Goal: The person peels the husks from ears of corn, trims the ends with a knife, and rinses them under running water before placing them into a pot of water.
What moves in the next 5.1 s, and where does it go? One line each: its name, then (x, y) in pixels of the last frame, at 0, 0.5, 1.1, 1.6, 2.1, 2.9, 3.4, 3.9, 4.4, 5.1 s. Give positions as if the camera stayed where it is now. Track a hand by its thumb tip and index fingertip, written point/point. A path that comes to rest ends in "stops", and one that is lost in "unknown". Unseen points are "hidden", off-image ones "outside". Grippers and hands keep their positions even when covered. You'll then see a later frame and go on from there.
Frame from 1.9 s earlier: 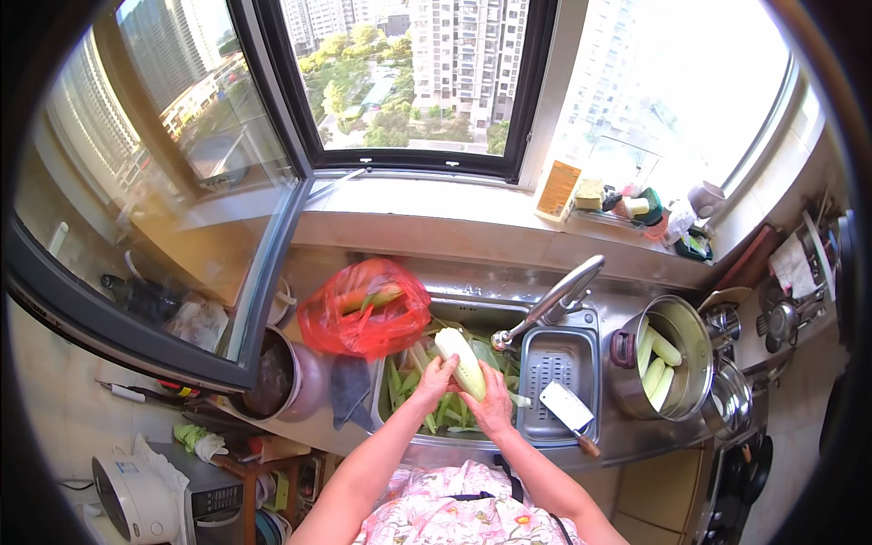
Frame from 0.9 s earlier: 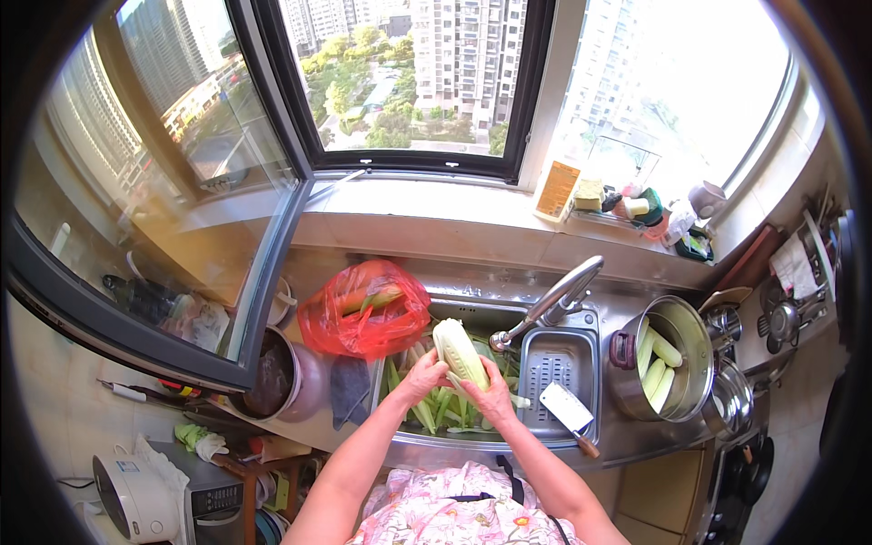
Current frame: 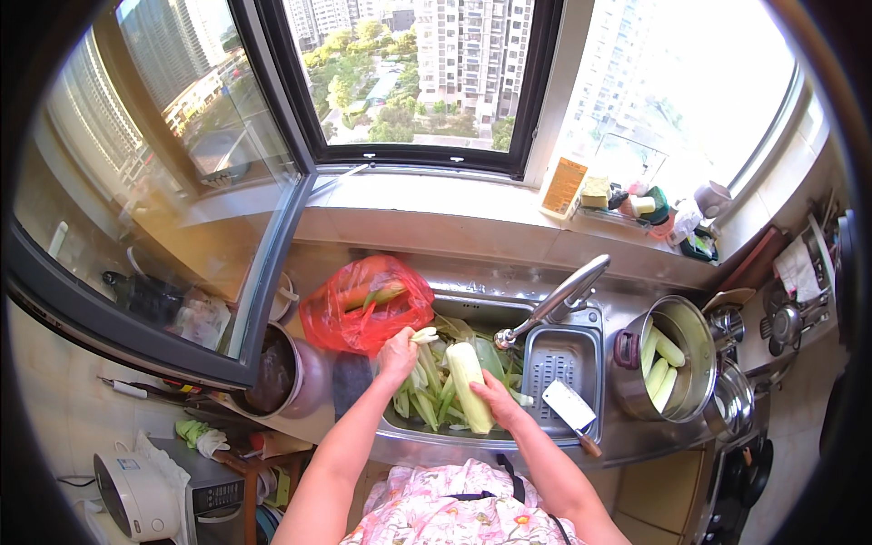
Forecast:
pale peeled ear of corn: (470, 387) (466, 382) (472, 384) (481, 371) (497, 365) (468, 368) (471, 361) (478, 354) (492, 382) (477, 360)
left hand: (415, 343)/(414, 339) (453, 354)/(455, 352) (451, 351)/(442, 348) (488, 336)/(481, 340) (493, 328)/(480, 333) (455, 354)/(450, 365) (460, 356)/(470, 373) (463, 351)/(474, 361) (492, 329)/(484, 338) (467, 342)/(490, 352)
right hand: (472, 384)/(468, 369) (469, 378)/(465, 368) (477, 366)/(459, 376) (575, 323)/(580, 300) (513, 355)/(524, 343) (497, 336)/(475, 357) (463, 341)/(471, 346) (473, 344)/(472, 351) (500, 365)/(503, 355) (482, 325)/(487, 321)

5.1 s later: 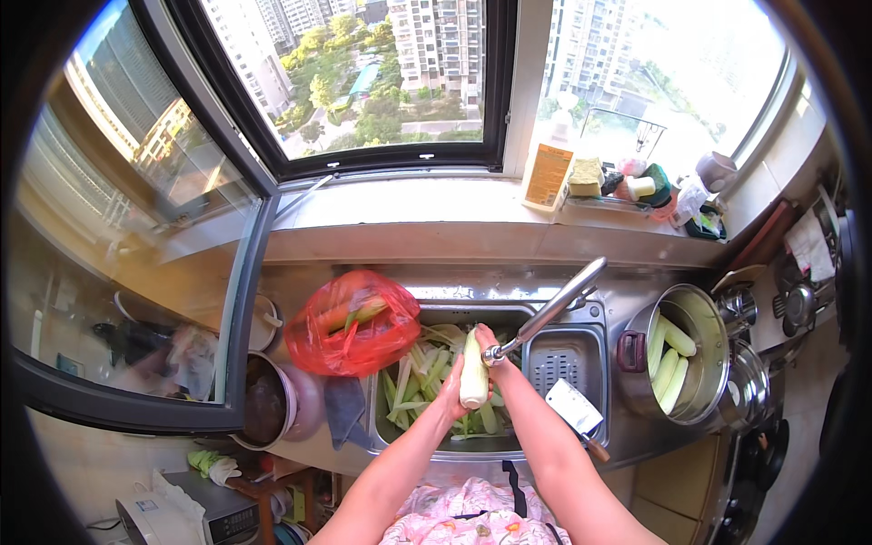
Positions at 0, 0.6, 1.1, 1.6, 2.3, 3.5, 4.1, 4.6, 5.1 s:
pale peeled ear of corn: (473, 369) (491, 343) (482, 365) (488, 368) (604, 372) (669, 365) (682, 374) (665, 370) (682, 364)
left hand: (459, 353)/(485, 361) (492, 341)/(498, 349) (488, 370)/(486, 363) (496, 373)/(493, 372) (565, 373)/(566, 357) (641, 404)/(646, 392) (522, 390)/(532, 379) (643, 382)/(655, 373) (621, 374)/(648, 363)
right hand: (474, 332)/(481, 325) (500, 362)/(510, 344) (575, 306)/(593, 283) (489, 393)/(504, 369) (591, 401)/(613, 373) (651, 375)/(667, 365) (564, 390)/(570, 372) (655, 373)/(672, 368) (673, 367)/(678, 360)

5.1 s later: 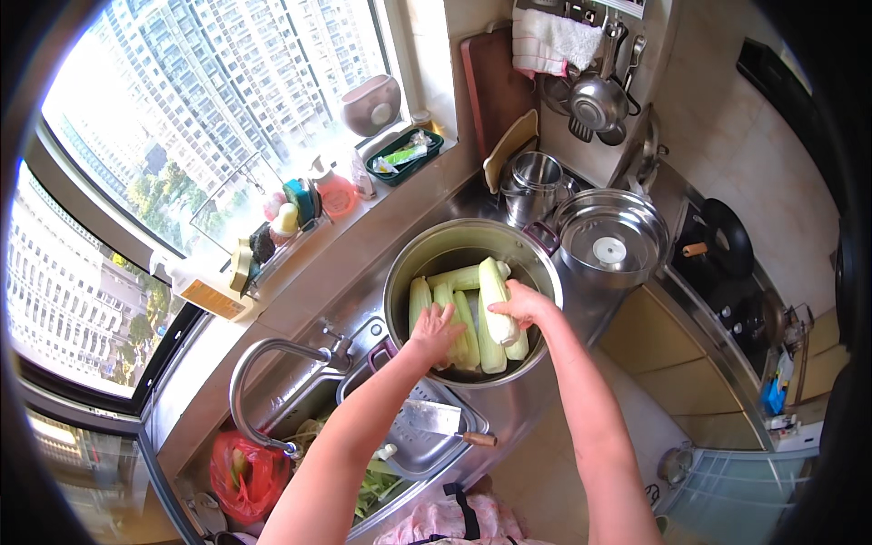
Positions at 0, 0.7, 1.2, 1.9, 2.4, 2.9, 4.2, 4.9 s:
pale peeled ear of corn: (496, 300) (487, 310) (476, 321) stops
ear of corn with green husk: (238, 466) (238, 466) (238, 466) (238, 466) (238, 466) (239, 454) (215, 481) (159, 491)
left hand: (443, 361)/(464, 326) (445, 342)/(457, 304) (456, 359)/(461, 331) (360, 447)/(368, 441) (259, 470)/(256, 460) (256, 461)/(241, 445) (236, 489)/(220, 475) (177, 500)/(158, 483)
right hand: (489, 311)/(500, 292) (477, 313)/(491, 295) (470, 333)/(487, 313) (390, 386)/(385, 372) (343, 466)/(339, 458) (340, 473)/(337, 466) (279, 465)/(268, 455) (229, 455)/(235, 460)

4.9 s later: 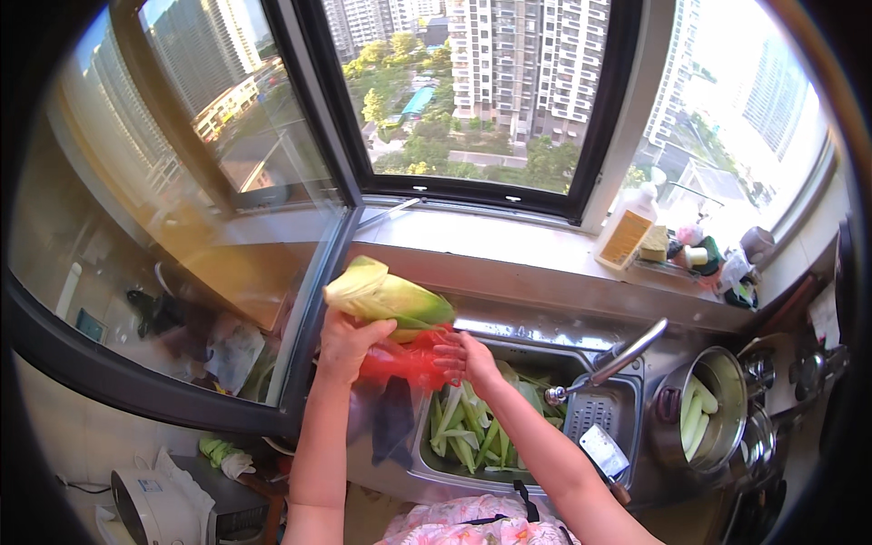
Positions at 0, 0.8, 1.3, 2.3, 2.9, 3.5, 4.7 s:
ear of corn with green husk: (388, 300) (484, 438) (485, 433) (467, 434) (457, 436) (467, 440) (468, 432)
cleaver with wooden handle: (605, 451) (605, 451) (603, 451) (510, 415) (499, 378) (506, 385) (518, 397)
left hand: (395, 329)/(382, 286) (476, 425)/(487, 442) (483, 452)/(476, 431) (463, 456)/(451, 433) (465, 441)/(453, 430) (463, 433)/(472, 439) (455, 416)/(483, 426)
right hand: (460, 333)/(444, 337) (514, 408)/(497, 410) (607, 479)/(620, 465) (530, 442)/(533, 438) (522, 421)/(527, 415) (522, 420)/(528, 415) (527, 429)/(534, 424)

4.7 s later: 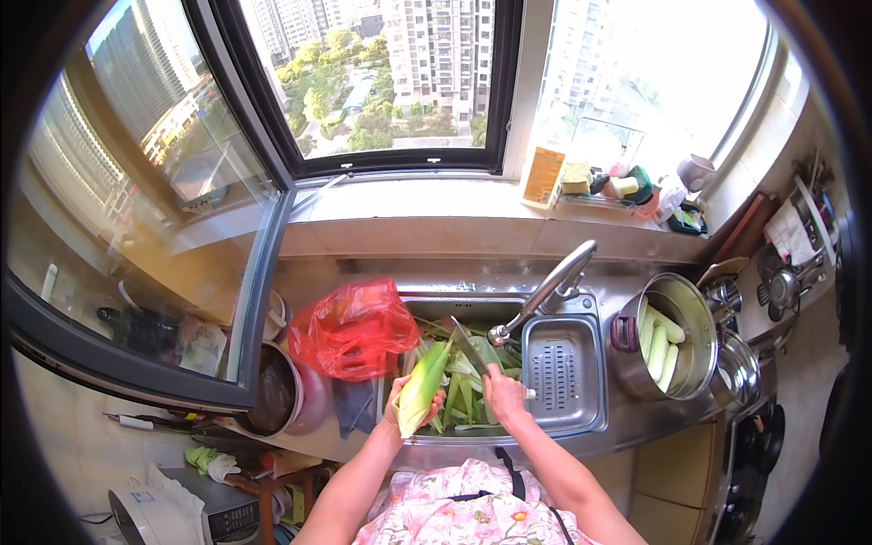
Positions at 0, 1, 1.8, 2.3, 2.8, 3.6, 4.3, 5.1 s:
ear of corn with green husk: (422, 387) (458, 369) (418, 393) (415, 405) (425, 378) (420, 386) (424, 378) (422, 375)
cleaver with wooden handle: (469, 347) (566, 390) (452, 364) (449, 336) (427, 330) (435, 354) (441, 352) (471, 362)
left hand: (409, 374)/(438, 380) (460, 377)/(464, 367) (433, 424)/(426, 380) (403, 416)/(415, 409) (418, 412)/(405, 390) (422, 411)/(409, 399) (426, 414)/(410, 396) (418, 381)/(425, 381)
right hand: (484, 379)/(490, 374) (583, 427)/(584, 413) (466, 377)/(458, 390) (450, 360)/(453, 366) (470, 375)/(468, 362) (460, 379)/(469, 377) (469, 389)/(475, 386) (501, 393)/(503, 388)

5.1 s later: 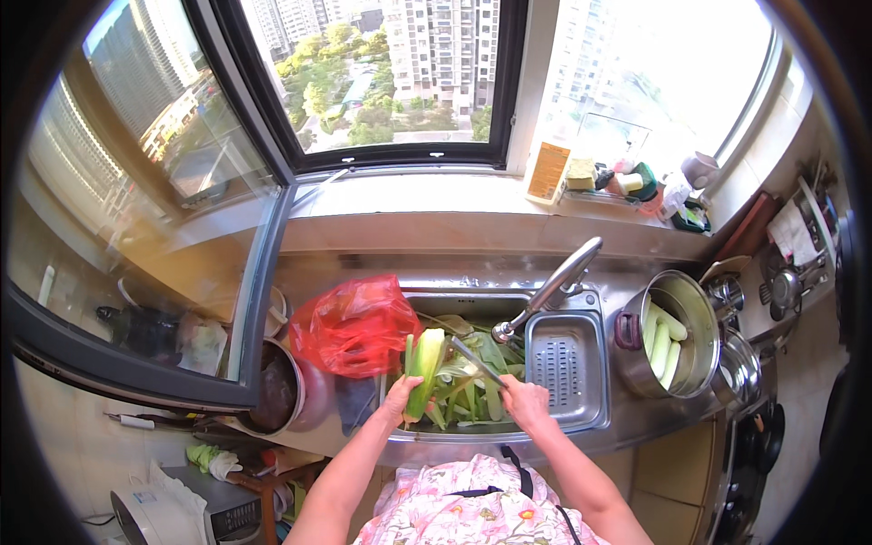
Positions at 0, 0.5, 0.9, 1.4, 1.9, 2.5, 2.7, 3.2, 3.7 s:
ear of corn with green husk: (424, 372) (455, 366) (459, 370) (465, 368) (445, 350) (458, 351) (459, 355) (466, 357) (473, 358)
cleaver with wooden handle: (474, 358) (562, 393) (566, 399) stops
left hand: (421, 378)/(427, 377) (455, 366)/(460, 375) (453, 362)/(465, 376) (466, 366)/(464, 371) (449, 351)/(442, 349) (446, 353)/(453, 361) (444, 358)/(448, 363) (461, 355)/(457, 358) (462, 359)/(456, 362)
right hand: (504, 390)/(505, 384) (581, 422)/(585, 406) (576, 427)/(585, 408) (485, 388)/(494, 358) (491, 400)/(486, 394) (460, 363)/(477, 348) (469, 363)/(474, 355) (477, 368)/(483, 356) (470, 372)/(480, 365)

